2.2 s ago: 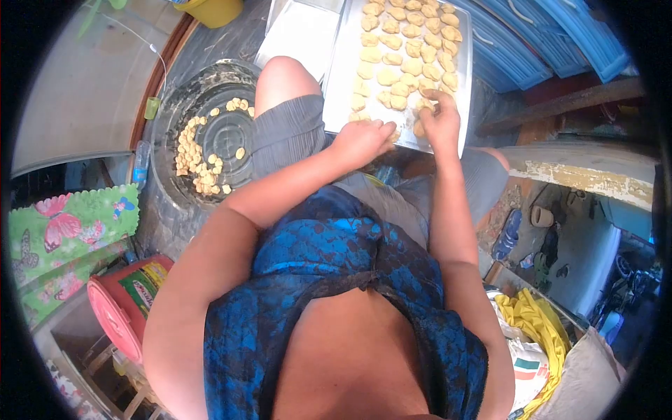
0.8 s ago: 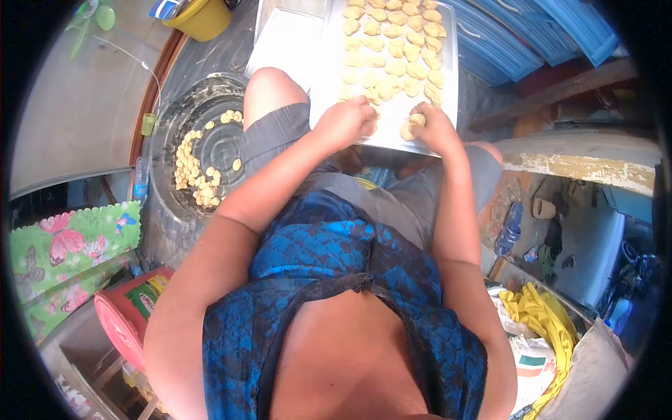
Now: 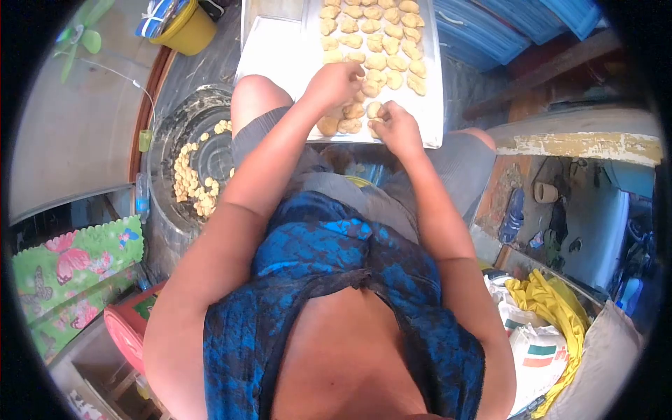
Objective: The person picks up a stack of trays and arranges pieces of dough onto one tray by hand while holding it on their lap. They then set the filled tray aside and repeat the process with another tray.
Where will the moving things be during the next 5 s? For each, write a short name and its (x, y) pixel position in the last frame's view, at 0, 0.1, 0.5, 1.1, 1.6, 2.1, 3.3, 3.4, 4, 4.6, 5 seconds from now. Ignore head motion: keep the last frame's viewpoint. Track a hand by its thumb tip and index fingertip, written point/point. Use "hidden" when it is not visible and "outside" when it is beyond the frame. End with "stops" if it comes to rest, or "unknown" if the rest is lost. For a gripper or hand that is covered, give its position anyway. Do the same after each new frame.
handful of dough pieces: hidden hidden hidden hidden hidden hidden hidden (210, 157) (264, 147) (226, 161) (218, 128)
dough piece: (374, 110) (373, 108) (404, 96) (417, 86) stops
left hand: (359, 87)/(360, 78) (359, 85)/(358, 78) (369, 89)/(373, 78) (349, 78)/(355, 69) (370, 110)/(376, 98) (376, 135)/(381, 129) (172, 129)/(193, 104) (167, 139)/(185, 124) (267, 139)/(258, 122) (220, 154)/(222, 151) (203, 117)/(215, 108)
right hand: (372, 125)/(383, 116) (372, 122)/(382, 115) (396, 105)/(404, 93) (411, 162)/(411, 164) (374, 148)/(376, 148) (437, 195)/(438, 190) (199, 138)/(190, 112) (196, 122)/(195, 98) (197, 121)/(198, 102) (197, 135)/(200, 121) (203, 132)/(208, 113)

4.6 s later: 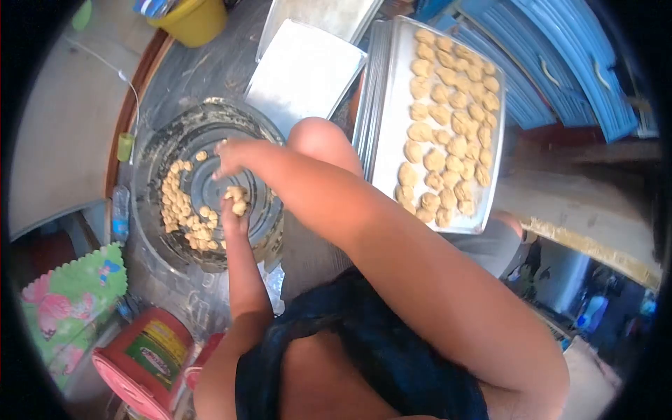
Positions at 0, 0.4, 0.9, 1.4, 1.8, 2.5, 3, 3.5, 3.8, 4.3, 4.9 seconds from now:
handful of dough pieces: (237, 199) (291, 212) (428, 246) (444, 238) (451, 223) (462, 217) (463, 225) (418, 220) (252, 184) hidden hidden
dough piece: hidden hidden hidden hidden hidden hidden (484, 229) (477, 225) (470, 219) stops
left hand: (233, 193)/(233, 187) (263, 189)/(279, 175) (447, 250)/(450, 235) (468, 236)/(469, 229) (470, 220)/(471, 220) (474, 214)/(477, 208) (482, 231)/(478, 217) (428, 215)/(427, 198) (244, 174)/(237, 161) (394, 115)/(395, 99) (455, 109)/(460, 101)
right hand: (217, 180)/(216, 154) (287, 234)/(289, 199) (470, 238)/(475, 222) (469, 241)/(467, 226) (478, 195)/(486, 186) (483, 212)/(490, 203) (490, 231)/(492, 226) (482, 227)/(485, 223) (476, 221)/(479, 217) (499, 148)/(503, 134) (483, 121)/(483, 113)

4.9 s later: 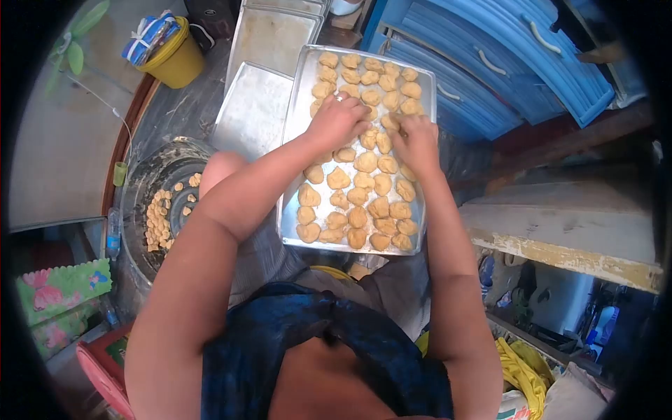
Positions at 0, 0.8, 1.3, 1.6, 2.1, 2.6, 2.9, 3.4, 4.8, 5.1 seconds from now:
left hand: (362, 124)/(368, 114) (344, 141)/(351, 130) (340, 131)/(341, 115) (312, 126)/(310, 114) (334, 156)/(338, 141) (320, 151)/(327, 140) (340, 157)/(346, 146) (340, 159)/(343, 145) (335, 178)/(337, 164) (341, 183)/(343, 170)
right hand: (398, 130)/(397, 121) (385, 146)/(384, 132) (374, 142)/(375, 129) (404, 151)/(407, 141) (407, 147)/(408, 137) (413, 145)/(413, 137) (391, 166)/(392, 154) (391, 164)/(399, 151) (394, 186)/(394, 173) (402, 185)/(406, 171)

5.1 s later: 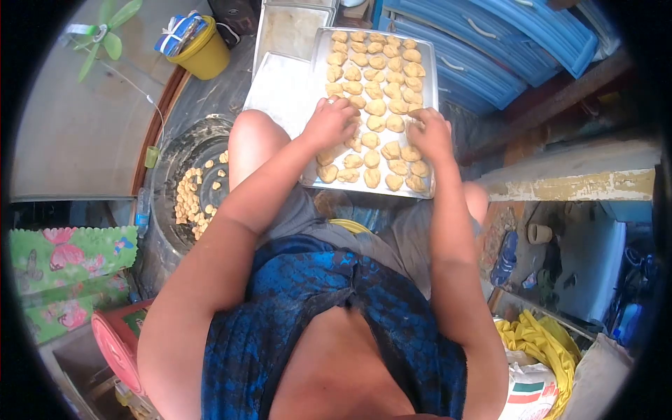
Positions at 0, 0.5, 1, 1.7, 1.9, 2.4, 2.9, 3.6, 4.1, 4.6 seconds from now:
left hand: (355, 127)/(356, 117) (371, 129)/(373, 118) (356, 141)/(359, 127) (344, 136)/(345, 125) (330, 141)/(330, 131) (330, 137)/(327, 124) (327, 157)/(324, 142) (364, 175)/(366, 158) (357, 186)/(364, 173) (334, 179)/(336, 167)
right hand: (409, 129)/(412, 117) (417, 129)/(417, 118) (399, 145)/(403, 136) (415, 145)/(421, 138) (415, 144)/(424, 136) (378, 161)/(383, 149) (354, 159)/(350, 148) (403, 158)/(409, 147) (411, 159)/(423, 150) (404, 185)/(409, 168)

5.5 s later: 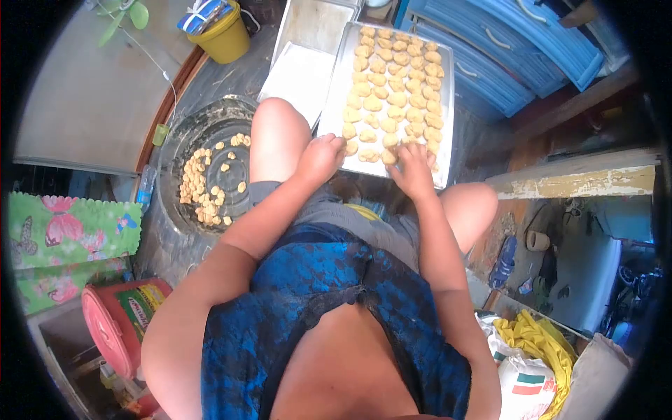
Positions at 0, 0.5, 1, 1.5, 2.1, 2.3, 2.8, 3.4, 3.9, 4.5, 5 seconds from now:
left hand: (341, 155)/(342, 147) (368, 153)/(364, 124) (381, 133)/(374, 105) (382, 153)/(383, 126) stops
right hand: (390, 169)/(393, 151) (380, 150)/(385, 132) (392, 131)/(403, 111) (435, 158)/(433, 146) (435, 127)/(439, 116) (433, 129)/(435, 116) (432, 97)/(434, 90) (390, 71)/(405, 55) (371, 82)/(387, 64) (377, 50)/(386, 37) (384, 49)/(393, 35)

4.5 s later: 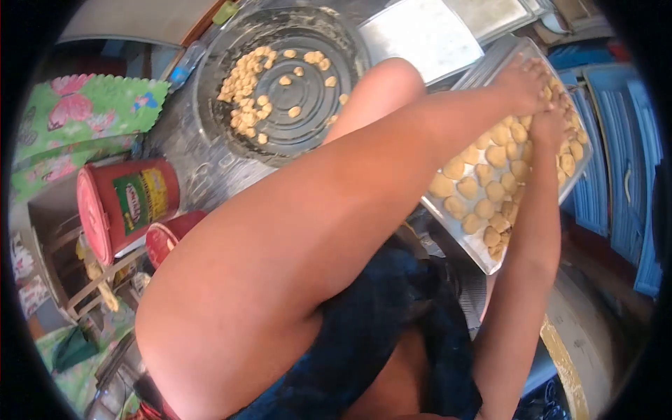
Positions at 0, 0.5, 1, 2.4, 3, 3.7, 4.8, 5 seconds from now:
empty metal baking tray: (420, 38) (420, 38) (420, 38) hidden hidden (275, 144) (509, 172) (508, 171)
left hand: (552, 107)/(548, 72) (552, 103)/(546, 71) (482, 25)/(479, 20) unknown
right hand: (539, 95)/(555, 88) (544, 96)/(560, 90) (535, 93)/(556, 92) (602, 319)/outside (474, 99)/(483, 45) (419, 367)/(453, 317) (538, 221)/(545, 220) (537, 222)/(544, 219)

